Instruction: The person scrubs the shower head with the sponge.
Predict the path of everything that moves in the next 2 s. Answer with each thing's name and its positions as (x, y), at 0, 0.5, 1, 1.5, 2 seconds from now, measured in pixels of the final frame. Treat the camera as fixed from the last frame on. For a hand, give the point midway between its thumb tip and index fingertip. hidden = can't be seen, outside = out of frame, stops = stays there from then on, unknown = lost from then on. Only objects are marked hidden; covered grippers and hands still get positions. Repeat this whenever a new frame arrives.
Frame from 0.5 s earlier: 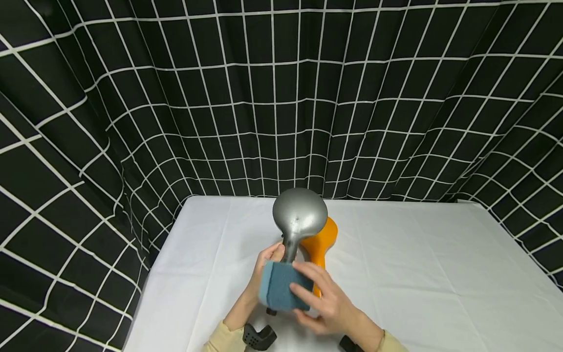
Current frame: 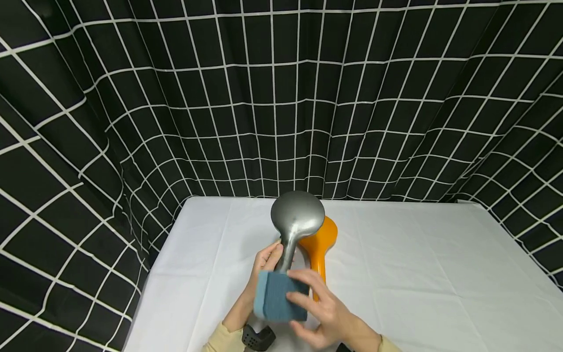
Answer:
blue sponge: (281, 296) (311, 240) (279, 302) (297, 253) hidden
right hand: (296, 302) (318, 255) (295, 309) (309, 270) unknown

